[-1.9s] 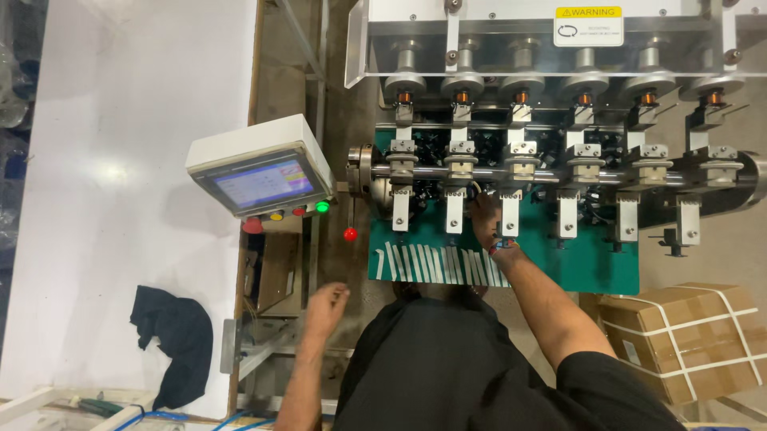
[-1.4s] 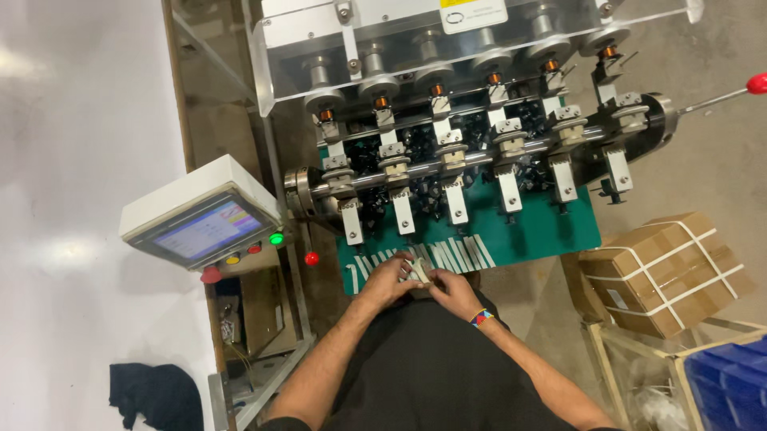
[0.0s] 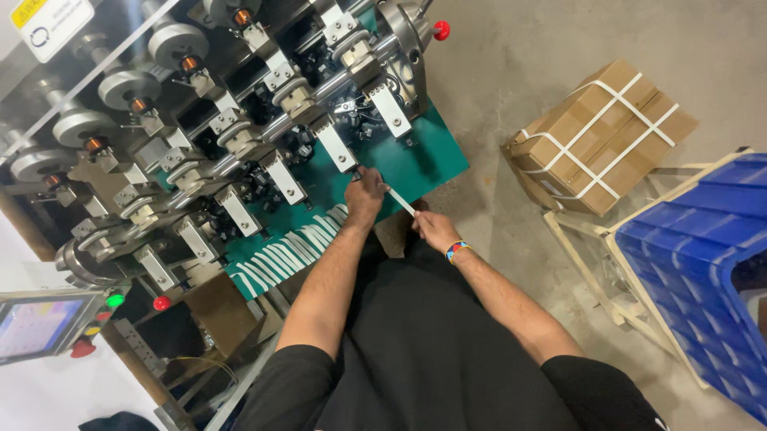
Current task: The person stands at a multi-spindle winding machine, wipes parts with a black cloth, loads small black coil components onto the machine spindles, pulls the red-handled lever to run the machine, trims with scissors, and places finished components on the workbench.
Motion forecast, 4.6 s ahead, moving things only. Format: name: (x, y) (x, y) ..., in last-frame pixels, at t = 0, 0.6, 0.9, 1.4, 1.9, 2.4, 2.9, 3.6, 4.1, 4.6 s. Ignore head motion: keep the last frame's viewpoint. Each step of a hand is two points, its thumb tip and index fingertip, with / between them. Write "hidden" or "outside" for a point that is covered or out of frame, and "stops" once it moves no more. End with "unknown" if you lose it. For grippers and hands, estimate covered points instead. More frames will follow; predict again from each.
roll of white tape: (421, 214) (410, 218) (405, 218) (411, 224) (403, 224) (398, 249) (401, 223) (391, 244) (383, 236) (384, 247)
white tape strip: (400, 200) (393, 198) (395, 201) (395, 205) (387, 201) (378, 198) stops
white tape strip: hidden hidden hidden hidden hidden hidden (379, 210) (365, 201) stops
white tape strip: hidden hidden hidden hidden hidden hidden hidden (376, 234) (356, 208) (357, 206)
left hand: (394, 178)/(383, 176) (383, 187)/(367, 167) (393, 198)/(365, 171) (392, 191)/(383, 188) (379, 187)/(370, 183) (401, 245)/(388, 239) (371, 196)/(360, 192) (377, 227)/(365, 224) (358, 201)/(343, 186) (367, 231)/(355, 227)
right hand: (411, 207)/(411, 225) (394, 205)/(402, 213) (392, 210)/(396, 228) (407, 218)/(407, 230) (393, 215)/(404, 229) (389, 256)/(393, 246) (388, 216)/(390, 232) (379, 242)/(380, 251) (368, 234)/(383, 241) (369, 245)/(374, 252)

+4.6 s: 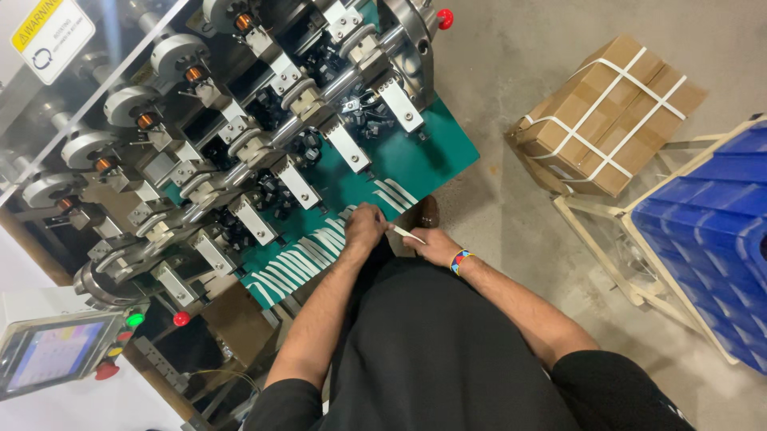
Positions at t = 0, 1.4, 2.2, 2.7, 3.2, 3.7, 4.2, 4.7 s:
roll of white tape: (416, 238) (403, 223) (416, 242) (394, 234) (414, 233) (419, 215) (255, 175) (255, 175)
white tape strip: (399, 230) (371, 199) stops
white tape strip: hidden (380, 210) (363, 203) stops
white tape strip: hidden hidden hidden (378, 223) (357, 216) (361, 204) stops
left hand: (397, 223)/(384, 220) (370, 190)/(358, 187) (349, 190)/(336, 192) (370, 211)/(358, 209) (357, 199)/(340, 187) (328, 305)/(332, 313) (353, 311)/(355, 310) (349, 285)/(344, 279)
right hand: (401, 237)/(405, 244) (389, 213)/(393, 227) (405, 245)/(410, 245) (385, 234)/(389, 240) (390, 227)/(405, 231) (414, 236)/(409, 229) (301, 218)/(283, 210) (490, 235)/(495, 229)

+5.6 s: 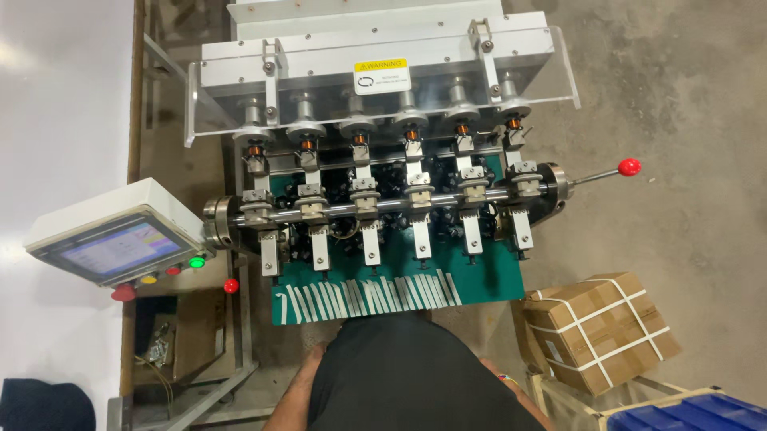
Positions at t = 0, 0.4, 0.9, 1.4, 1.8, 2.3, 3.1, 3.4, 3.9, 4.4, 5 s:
left hand: (340, 330)/(341, 327) (310, 323)/(318, 324) (283, 342)/(292, 341) (294, 329)/(309, 336) (302, 326)/(317, 333) (294, 322)/(311, 326) (317, 339)/(327, 318) (320, 341)/(330, 315) (324, 343)/(335, 343) (324, 346)/(331, 336) (229, 252)/(245, 257)
right hand: (465, 363)/(467, 355) (445, 335)/(450, 325) (430, 327)/(432, 319) (411, 330)/(418, 321) (419, 326)/(425, 319) (437, 316)/(441, 314) (445, 319)/(447, 316) (447, 318)/(449, 312) (455, 315)/(452, 308) (478, 320)/(468, 312) (649, 121)/(630, 131)

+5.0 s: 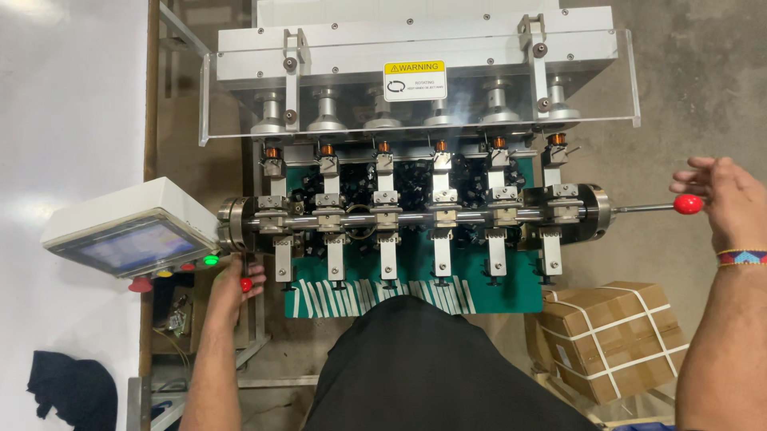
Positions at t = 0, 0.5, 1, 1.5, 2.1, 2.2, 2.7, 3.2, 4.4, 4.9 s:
long red-knobbed lever: (668, 206) (647, 208) (642, 210) (657, 179) (668, 209) (665, 211) stops
short red-knobbed lever: (244, 279) (245, 258) (242, 258) (250, 275) (246, 277) stops
left hand: (237, 258)/(253, 261) (248, 251)/(260, 255) (250, 253)/(259, 259) (196, 258)/(232, 251) (206, 259)/(242, 257) (210, 271)/(246, 260) (363, 351)/(358, 352) (360, 323)/(355, 332) (354, 326)/(351, 336) (355, 329)/(352, 339)
right hand: (717, 160)/(690, 165) (648, 179)/(642, 188) (652, 181)/(642, 192) (594, 218)/(584, 223) (589, 202)/(586, 203) (588, 216)/(581, 222) (504, 235)/(510, 222) (495, 237)/(503, 220) (498, 229)/(500, 216) (501, 227)/(508, 220)

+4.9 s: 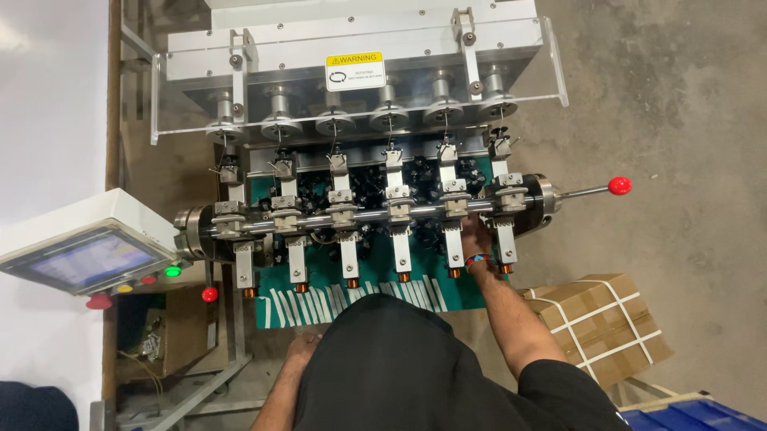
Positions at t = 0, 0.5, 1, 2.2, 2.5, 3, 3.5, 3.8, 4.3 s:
black-handled scissors: hidden (435, 239) (375, 313) (384, 320) (482, 293) (582, 165) (583, 165) (641, 164) (614, 176)
left hand: (325, 329)/(324, 340) (319, 321)/(319, 332) (298, 326)/(294, 341) (297, 337)/(294, 345) (348, 310)/(348, 316) (517, 147)/(503, 150) (524, 131)/(516, 131) (537, 147)/(533, 144) (525, 140)/(517, 132)
right hand: (457, 217)/(465, 210) (448, 256)/(455, 242) (383, 322)/(376, 311) (391, 334)/(392, 319) (477, 318)/(474, 282) (585, 187)/(580, 153) (597, 173)/(585, 150) (647, 173)/(637, 149) (620, 184)/(604, 157)

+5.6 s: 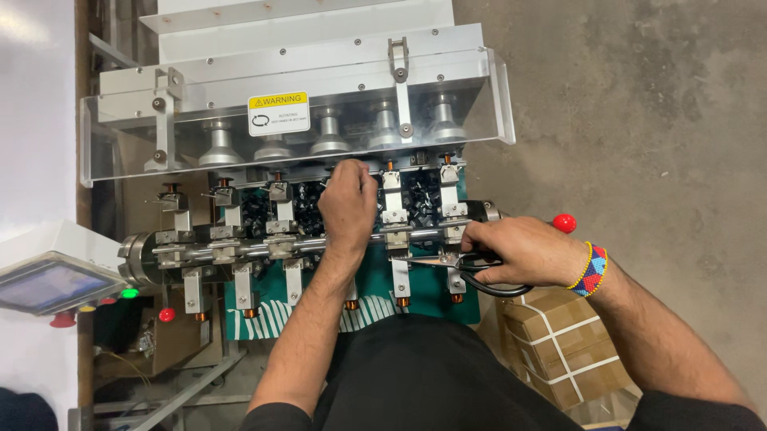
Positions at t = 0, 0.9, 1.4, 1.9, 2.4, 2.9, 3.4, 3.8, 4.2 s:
black-handled scissors: (465, 263) (426, 230) (345, 230) (395, 284) (329, 235) (289, 238) (338, 264) (270, 234) (212, 240)
left hand: (366, 173)/(364, 171) (325, 183)/(322, 184) (306, 185)/(301, 185) (342, 195)/(341, 190) (232, 197)/(229, 202) (234, 190)/(229, 190) (281, 196)/(279, 192) (186, 193)/(185, 199) (170, 201)/(166, 204)
right hand: (477, 279)/(466, 247) (437, 255)/(434, 214) (356, 244)/(354, 213) (409, 299)/(396, 266) (341, 258)/(339, 215) (307, 254)/(300, 223) (355, 283)/(341, 247) (283, 263)/(286, 219) (225, 255)/(221, 221)

